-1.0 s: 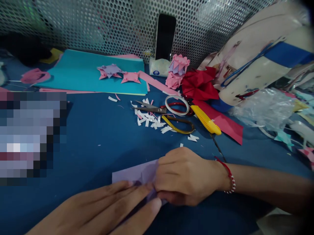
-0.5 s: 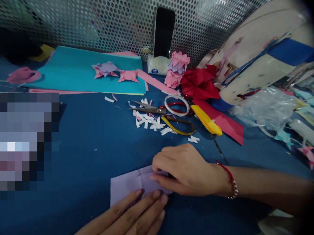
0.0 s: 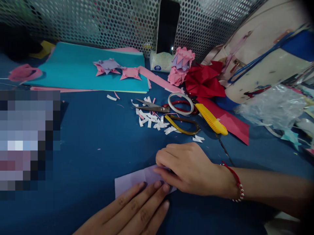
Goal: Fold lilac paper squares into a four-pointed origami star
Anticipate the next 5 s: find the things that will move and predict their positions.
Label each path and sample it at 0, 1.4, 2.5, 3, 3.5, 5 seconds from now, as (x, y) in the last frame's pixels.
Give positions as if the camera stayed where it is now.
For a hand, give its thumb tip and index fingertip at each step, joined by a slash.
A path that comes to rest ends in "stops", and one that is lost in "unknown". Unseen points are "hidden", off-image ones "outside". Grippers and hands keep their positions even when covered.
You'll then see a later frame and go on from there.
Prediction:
lilac paper square: (142, 181) (143, 180) (146, 191) (149, 174) (158, 180) (143, 187)
right hand: (151, 163)/(160, 169) (167, 173)/(158, 174) (162, 164)/(155, 161) (162, 162)/(154, 159) (169, 164)/(159, 166) (166, 179)/(155, 187)

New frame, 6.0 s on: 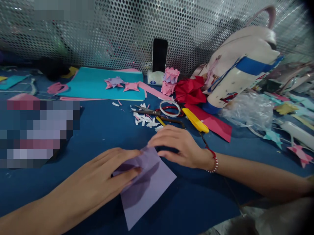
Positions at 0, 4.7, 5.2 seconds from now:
lilac paper square: (144, 184) (138, 158) (139, 161)
right hand: (155, 160)/(148, 151) (149, 157)/(155, 165) (150, 159)/(151, 164)

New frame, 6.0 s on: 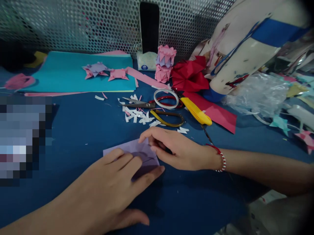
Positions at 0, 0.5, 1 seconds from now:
lilac paper square: (138, 157) (135, 160) (128, 173)
left hand: (153, 219)/(159, 169) (117, 180)/(141, 173) (107, 146)/(120, 155)
right hand: (151, 148)/(140, 146) (149, 149)/(138, 142) (159, 154)/(133, 162)

